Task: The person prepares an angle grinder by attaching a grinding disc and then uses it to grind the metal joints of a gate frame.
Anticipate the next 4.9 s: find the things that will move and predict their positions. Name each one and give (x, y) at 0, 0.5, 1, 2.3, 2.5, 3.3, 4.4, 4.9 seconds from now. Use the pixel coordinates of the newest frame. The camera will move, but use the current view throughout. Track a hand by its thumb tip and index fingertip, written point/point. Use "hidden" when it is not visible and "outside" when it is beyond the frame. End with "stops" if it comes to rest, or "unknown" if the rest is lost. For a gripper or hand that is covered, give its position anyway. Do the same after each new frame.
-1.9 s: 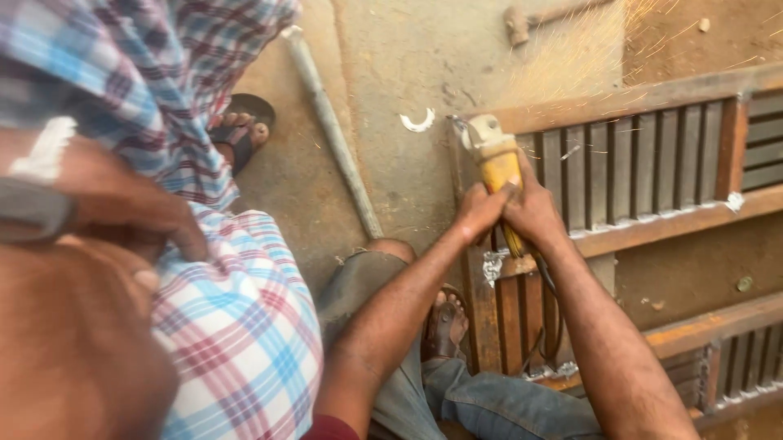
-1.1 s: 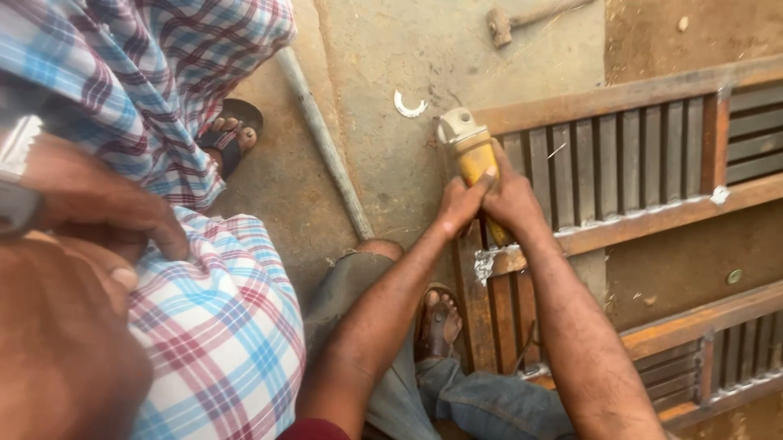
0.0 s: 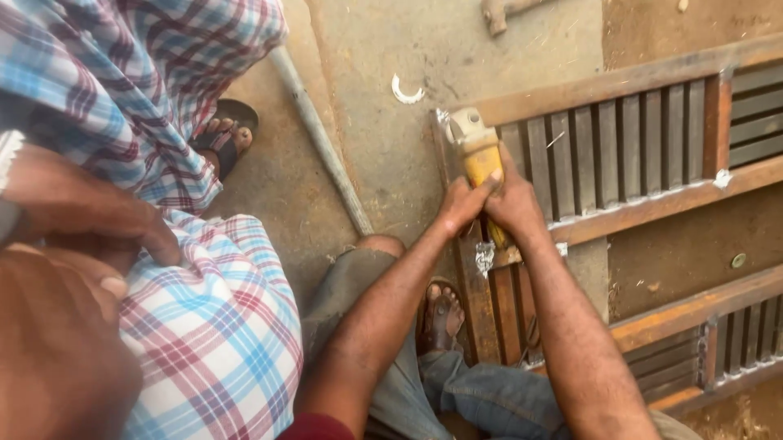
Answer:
yellow angle grinder: (482, 167) (481, 167) (490, 180) (494, 189) (496, 192) outside (682, 365) (558, 335)
left hand: (496, 179)/(488, 193) (492, 178)/(484, 187) (500, 184)/(480, 194) (503, 196)/(494, 201) (508, 198)/(496, 201) outside/(769, 333) (625, 405)/(626, 337) (571, 338)/(578, 312)
right hand: (487, 189)/(505, 146) (487, 188)/(506, 144) (491, 189)/(511, 148) (494, 200)/(520, 163) (494, 211)/(517, 170) outside (622, 405)/(764, 344) (565, 383)/(621, 327)

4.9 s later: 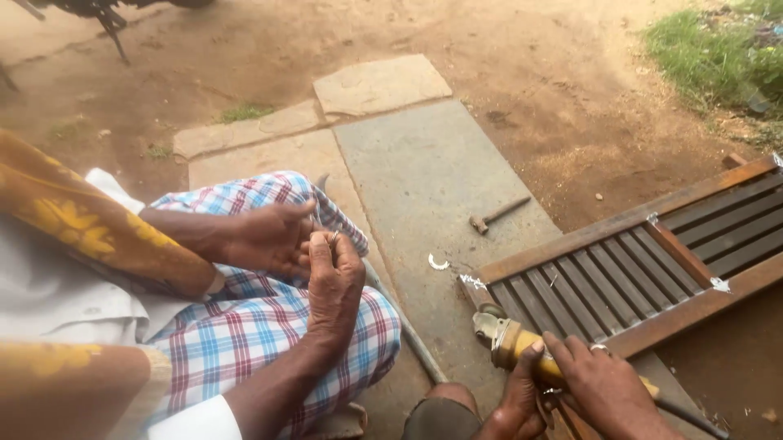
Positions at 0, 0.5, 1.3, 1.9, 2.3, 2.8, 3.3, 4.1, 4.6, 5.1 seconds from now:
yellow angle grinder: (538, 354) (533, 358) (541, 369) (549, 377) (542, 372) (552, 380) (553, 380) (548, 378) (547, 377) (584, 355)
small worn gray disc: hidden hidden (493, 303) (506, 320) (510, 317) (512, 318) (514, 318) (505, 320) (498, 320) (524, 294)
left hand: (534, 343)/(553, 348) (526, 357)/(540, 356) (533, 368)/(544, 351) (538, 369)/(557, 375) (541, 363)/(563, 370) (542, 372)/(562, 371) (543, 377)/(561, 372) (542, 384)/(557, 365) (551, 392)/(561, 366) (592, 359)/(606, 350)
right hand: (565, 388)/(554, 328) (574, 408)/(556, 383) (582, 430)/(572, 399) (592, 435)/(585, 415) (594, 436)/(591, 419) outside/(582, 410) outside/(594, 422) outside/(609, 430) outside/(597, 411) (653, 417)/(617, 356)

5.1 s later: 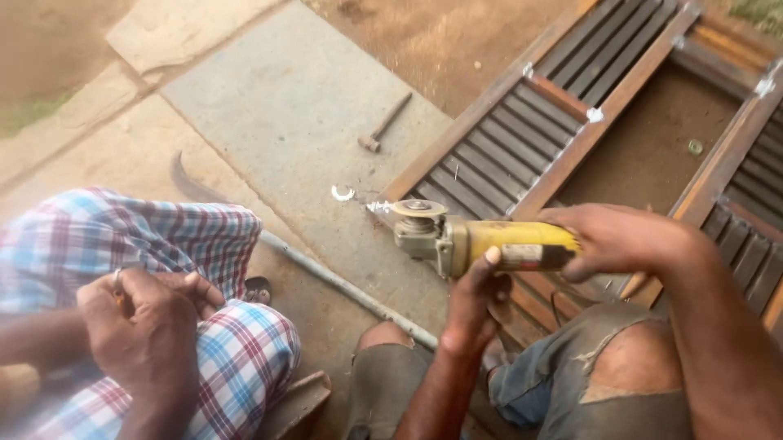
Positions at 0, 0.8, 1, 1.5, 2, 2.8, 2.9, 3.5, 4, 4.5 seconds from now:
yellow angle grinder: (492, 244) (532, 301) (523, 285) (524, 295) (548, 306) (560, 318) (561, 327) (545, 363) (520, 353) (529, 370)
small worn gray disc: (418, 208) (522, 264) (534, 261) hidden hidden hidden hidden hidden (488, 299) (479, 284)
metal lock nut: (418, 205) (523, 260) (536, 258) hidden hidden hidden hidden hidden hidden hidden
left hand: (497, 251)/(511, 230) (224, 306)/(246, 305) (221, 293)/(236, 295) (201, 282)/(239, 292) (212, 283)/(233, 297) (186, 259)/(177, 265) (168, 274)/(159, 283) (150, 286)/(147, 296) (156, 287)/(154, 293) (173, 271)/(164, 287)
right hand: (565, 277)/(523, 230) (599, 280)/(584, 234) (591, 250)/(571, 204) (535, 284)/(500, 245) (582, 306)/(571, 314) (564, 263)/(546, 279) (522, 254)/(507, 240) (525, 292)/(520, 296) (498, 300)/(481, 292) (485, 274)/(464, 262)

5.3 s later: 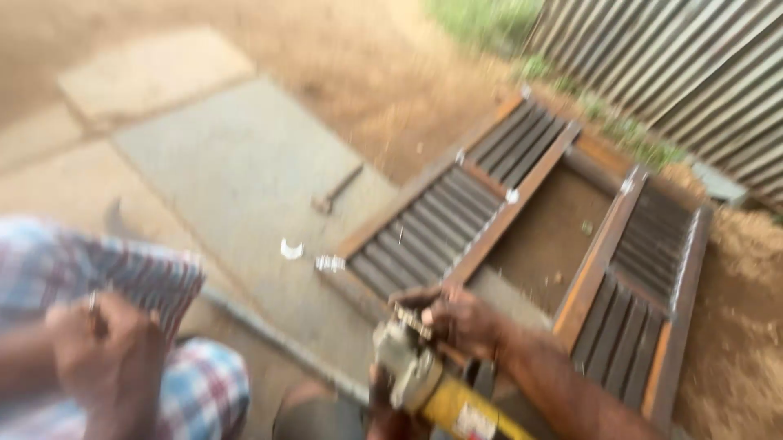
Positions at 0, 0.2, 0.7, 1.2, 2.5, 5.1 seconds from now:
yellow angle grinder: (449, 403) (454, 378) (454, 387) (455, 392) (445, 399) (420, 431)
small worn gray disc: (412, 321) (416, 298) (417, 311) (419, 313) (407, 318) (356, 297)
left hand: (5, 225)/(3, 245) (87, 301)/(85, 317) (82, 304)/(76, 296) (94, 298)/(88, 288) (352, 342)/(423, 333) (75, 334)/(101, 352)
right hand: (425, 310)/(394, 294) (423, 296)/(395, 284) (426, 304)/(399, 290) (424, 304)/(414, 302) (415, 316)/(390, 299) (379, 349)/(367, 324)

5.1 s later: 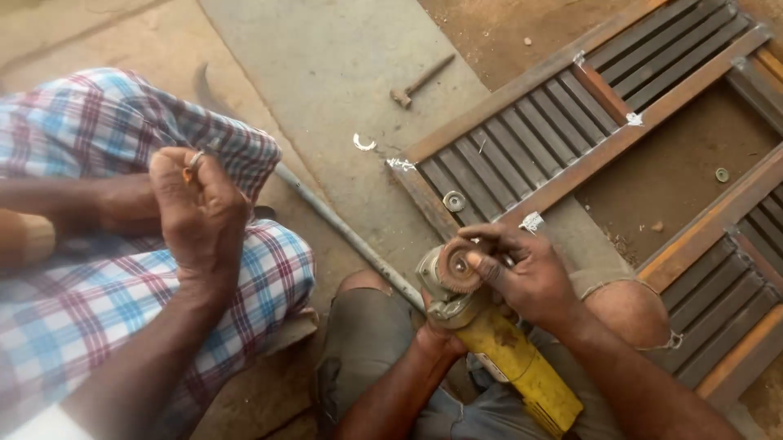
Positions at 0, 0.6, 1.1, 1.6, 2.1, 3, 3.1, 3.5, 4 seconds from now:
yellow angle grinder: (498, 340) (495, 349) (491, 341) (491, 341) (489, 343) (486, 348) (487, 350) (493, 346) (477, 317)
reddish-brown grinding disc: (461, 264) (449, 275) (447, 279) (446, 275) (446, 276) (445, 279) (446, 280) (452, 280) hidden
left hand: (205, 177)/(225, 199) (227, 176)/(255, 193) (226, 174)/(260, 205) (228, 181)/(259, 209) (230, 185)/(261, 211) (220, 190)/(246, 219) (219, 189)/(247, 217) (218, 188)/(233, 209) (203, 173)/(198, 166)
right hand: (474, 253)/(464, 227) (447, 301)/(450, 251) (474, 279)/(468, 251) (469, 284)/(463, 269) (459, 286)/(444, 266) (446, 289)/(448, 269) (444, 288)/(452, 269) (454, 278)/(454, 270) (476, 282)/(461, 257)

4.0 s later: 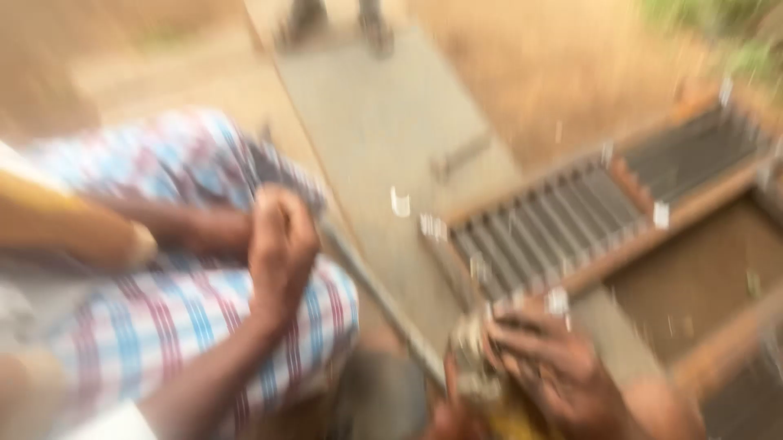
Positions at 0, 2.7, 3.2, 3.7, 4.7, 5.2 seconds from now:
yellow angle grinder: (502, 397) hidden hidden (674, 280) (490, 242) (476, 254)
reddish-brown grinding disc: hidden hidden hidden (649, 198) (464, 200) hidden
left hand: (269, 201)/(266, 194) (295, 184)/(289, 177) (296, 180)/(288, 177) (373, 256)/(388, 266) (503, 304)/(490, 281) (479, 275)/(461, 271)

